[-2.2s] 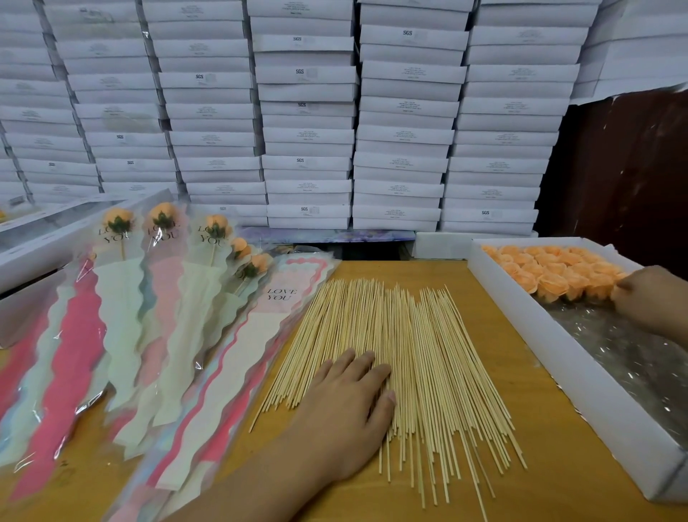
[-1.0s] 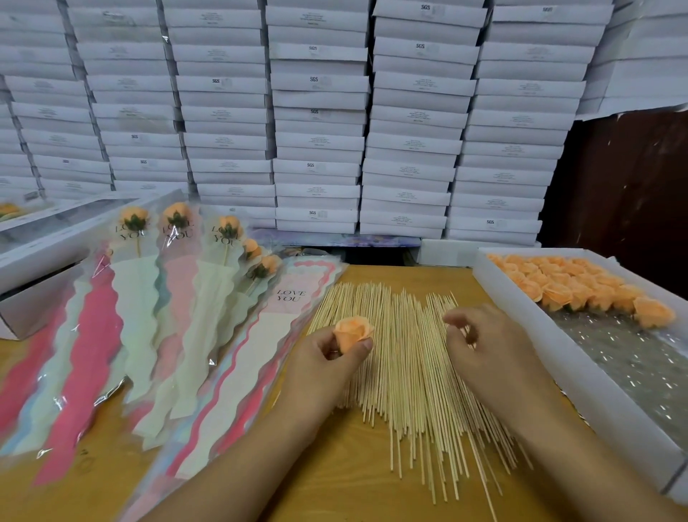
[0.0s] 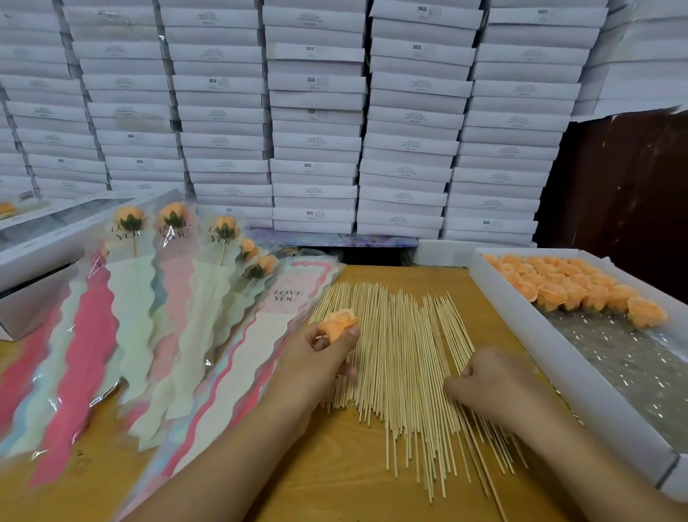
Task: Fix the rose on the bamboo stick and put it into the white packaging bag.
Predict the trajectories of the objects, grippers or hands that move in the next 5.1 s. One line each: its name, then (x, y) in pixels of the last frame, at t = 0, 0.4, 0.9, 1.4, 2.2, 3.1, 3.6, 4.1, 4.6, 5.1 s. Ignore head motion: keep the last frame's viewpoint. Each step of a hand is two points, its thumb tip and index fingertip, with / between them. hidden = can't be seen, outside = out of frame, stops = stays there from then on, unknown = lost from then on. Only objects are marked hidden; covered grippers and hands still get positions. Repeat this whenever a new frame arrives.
orange rose head: (338, 325) (341, 322) (326, 315) (312, 309) (295, 303) (302, 308) (303, 310) (300, 309) (300, 308) (297, 304)
bamboo stick: (464, 414) (471, 413) (468, 375) (459, 355) (420, 363) (418, 370) (424, 374) (424, 374) (425, 374) (419, 399)
left hand: (354, 321)/(343, 318) (357, 328)/(349, 323) (342, 326)/(344, 326) (330, 320)/(337, 323) (310, 305)/(321, 310) (318, 311)/(328, 316) (319, 317)/(327, 317) (315, 312)/(323, 314) (316, 311)/(324, 314) (314, 303)/(323, 311)
right hand: (453, 384)/(474, 392) (456, 376)/(481, 385) (451, 335)/(443, 342) (444, 334)/(436, 329) (422, 364)/(410, 354) (412, 371)/(408, 367) (413, 366)/(416, 386) (403, 372)/(407, 372) (416, 365)/(419, 388) (408, 395)/(400, 407)

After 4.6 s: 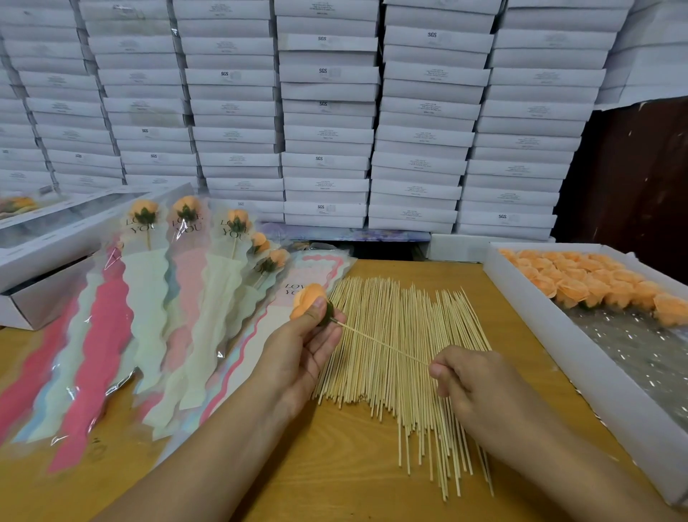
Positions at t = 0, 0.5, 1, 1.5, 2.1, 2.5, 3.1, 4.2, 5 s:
orange rose head: (311, 301) (309, 297) (319, 290) (433, 217) (438, 216) (443, 215) (446, 213) (447, 214) (444, 208)
bamboo stick: (439, 370) (433, 396) (391, 412) (440, 371) (444, 369) (447, 371) (448, 369) (451, 370) (459, 369)
white LOVE YOU packaging bag: (249, 356) (249, 356) (249, 356) (249, 356) (255, 360) (272, 378) (337, 408) (341, 406) (440, 454)
left hand: (327, 304)/(336, 308) (325, 297)/(334, 305) (326, 295)/(342, 306) (329, 305)/(317, 296) (288, 327)/(283, 336) (299, 329)/(299, 340) (352, 328)/(329, 316) (352, 339)/(343, 330) (435, 475)/(434, 468)
right hand: (429, 361)/(432, 384) (421, 391)/(413, 403) (406, 458)/(391, 450) (434, 373)/(419, 357) (439, 368)/(424, 354) (440, 363)/(427, 349) (442, 361)/(428, 346) (444, 359)/(429, 345) (448, 360)/(435, 346)

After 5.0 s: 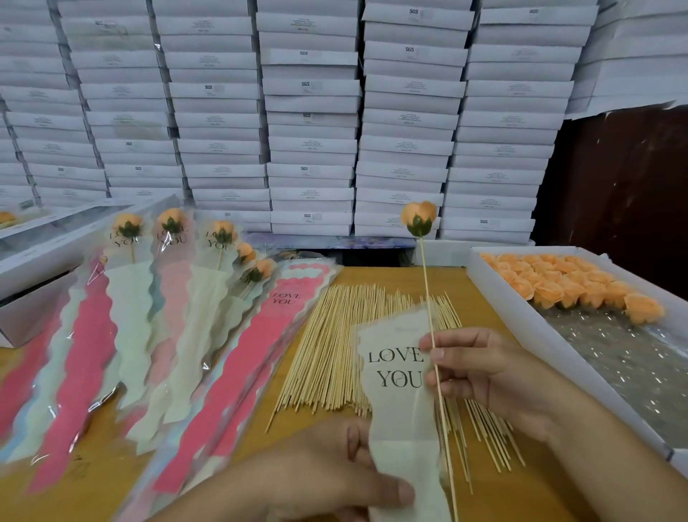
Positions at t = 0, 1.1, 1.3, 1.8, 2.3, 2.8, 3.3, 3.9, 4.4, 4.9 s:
orange rose head: (418, 217) (473, 201) (473, 203) (450, 168) (467, 159) (464, 166) (524, 112) (459, 122) (465, 117) (465, 104)
bamboo stick: (436, 371) (440, 347) (438, 347) (424, 328) (436, 323) (434, 325) (457, 276) (423, 282) (425, 280) (419, 262)
white LOVE YOU packaging bag: (406, 452) (407, 478) (404, 479) (404, 470) (389, 475) (379, 478) (380, 483) (375, 482) stops
left hand: (414, 476)/(413, 469) (417, 407)/(422, 408) (420, 436)/(423, 417) (395, 367)/(413, 389) (392, 385)/(395, 381) (404, 407)/(391, 375) (409, 416)/(390, 375) (403, 411)/(389, 378) (395, 401)/(393, 377) (399, 410)/(392, 379)
right hand: (425, 363)/(414, 350) (433, 338)/(426, 332) (437, 338)/(427, 324) (411, 363)/(407, 357) (420, 350)/(414, 338) (421, 346)/(414, 336) (446, 279)/(442, 274) (413, 290)/(408, 287) (415, 289)/(409, 286) (407, 273)/(404, 268)

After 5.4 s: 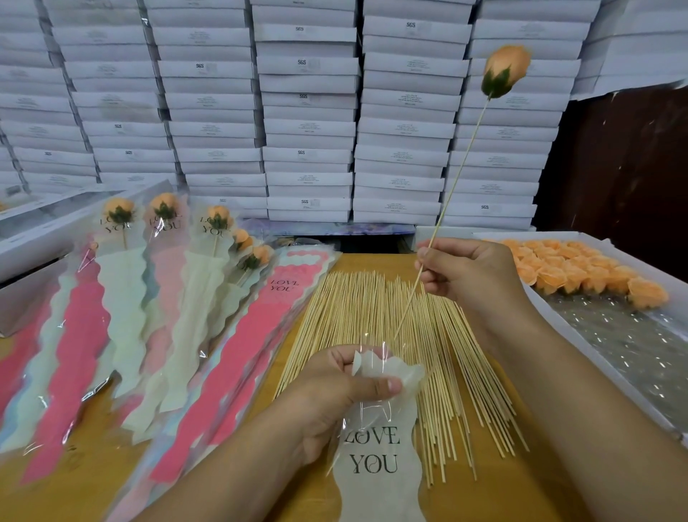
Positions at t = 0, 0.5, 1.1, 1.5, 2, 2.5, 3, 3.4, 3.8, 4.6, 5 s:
orange rose head: (505, 70) (463, 91) (478, 102) (499, 89) (487, 66) (453, 86) (429, 124) (436, 138) (435, 142) (456, 153) (458, 161)
bamboo stick: (431, 243) (416, 262) (422, 267) (433, 257) (421, 241) (428, 256) (413, 283) (411, 293) (413, 299) (411, 299) (417, 303)
white LOVE YOU packaging bag: (377, 468) (377, 468) (396, 472) (385, 474) (378, 469) (374, 463) (377, 461) (371, 461) (366, 462) (383, 456) (381, 459)
left hand: (403, 400)/(397, 367) (406, 396)/(396, 364) (387, 354)/(401, 346) (381, 355)/(392, 358) (395, 373)/(380, 347) (385, 361)/(372, 342) (365, 335)/(371, 339) (357, 333)/(369, 336) (352, 333)/(365, 334) (402, 392)/(389, 368) (403, 396)/(401, 382)
right hand: (419, 253)/(415, 249) (405, 268)/(401, 264) (411, 271)/(407, 270) (420, 264)/(416, 261) (410, 253)/(405, 249) (416, 269)/(412, 266) (399, 309)/(394, 307) (395, 317)/(391, 310) (400, 321)/(394, 317) (394, 308)/(392, 303) (411, 278)/(403, 284)

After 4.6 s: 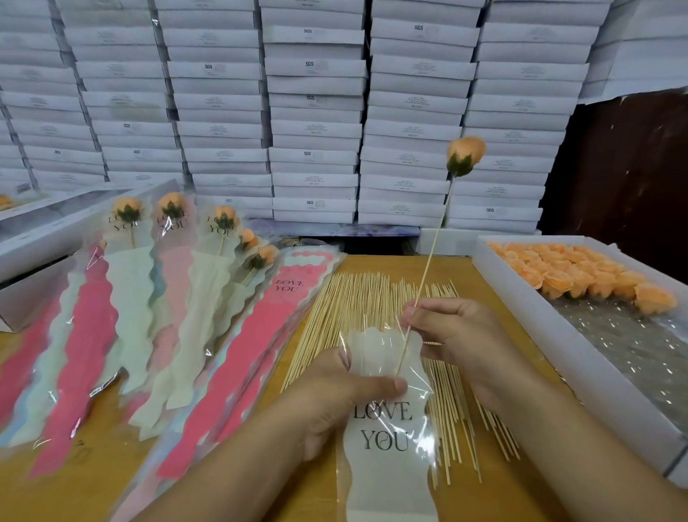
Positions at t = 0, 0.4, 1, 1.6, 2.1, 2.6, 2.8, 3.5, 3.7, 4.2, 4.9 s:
orange rose head: (464, 156) (466, 164) (440, 194) (419, 219) (430, 247) (421, 274) (406, 285) (423, 303) (412, 319) (392, 337) (391, 380)
bamboo stick: (417, 301) (423, 305) (410, 337) (393, 375) (403, 391) (406, 413) (403, 423) (408, 439) (405, 448) (383, 455) (371, 476)
white LOVE YOU packaging bag: (388, 457) (385, 461) (385, 461) (382, 456) (387, 461) (390, 467) (389, 460) (390, 467) (391, 464) (377, 466) (365, 465)
left hand: (407, 393)/(394, 369) (408, 398)/(406, 383) (410, 398)/(405, 377) (405, 385)/(399, 367) (418, 401)/(406, 381) (421, 407)/(415, 391) (415, 397)/(409, 383) (426, 421)/(421, 394) (420, 403)/(412, 384) (403, 359)/(408, 369) (400, 353)/(394, 345)
right hand: (400, 310)/(398, 304) (418, 280)/(409, 286) (412, 283)/(399, 291) (395, 306)/(386, 312) (409, 298)/(398, 310) (408, 302)/(400, 314) (396, 313)/(391, 331) (429, 286)/(419, 276) (414, 304)/(404, 295) (397, 301)/(385, 330) (398, 294)/(378, 310)

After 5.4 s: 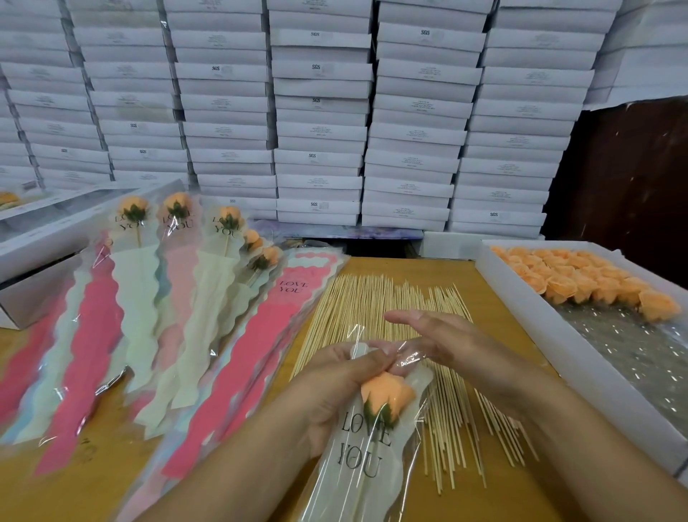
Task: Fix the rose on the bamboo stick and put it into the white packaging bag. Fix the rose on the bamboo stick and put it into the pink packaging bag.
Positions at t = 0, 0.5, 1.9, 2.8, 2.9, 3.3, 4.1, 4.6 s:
orange rose head: (386, 397) (361, 357) (458, 252) (252, 144) (213, 152) (158, 195) (154, 204) (154, 204)
bamboo stick: (364, 484) (385, 467) (417, 348) (231, 250) (196, 261) (141, 288) stops
white LOVE YOU packaging bag: (361, 468) (377, 462) (404, 364) (232, 261) (197, 272) (138, 294) stops
left hand: (397, 355)/(398, 357) (360, 316)/(368, 333) (417, 386)/(415, 388) (246, 272)/(232, 281) (213, 272)/(190, 282) (159, 296)/(131, 301) (172, 295)/(144, 276) (385, 332)/(370, 304)
right hand: (407, 312)/(376, 310) (362, 388)/(357, 382) (426, 314)/(416, 310) (448, 304)/(436, 305) (447, 304)/(435, 306) (446, 311)/(432, 309) stops

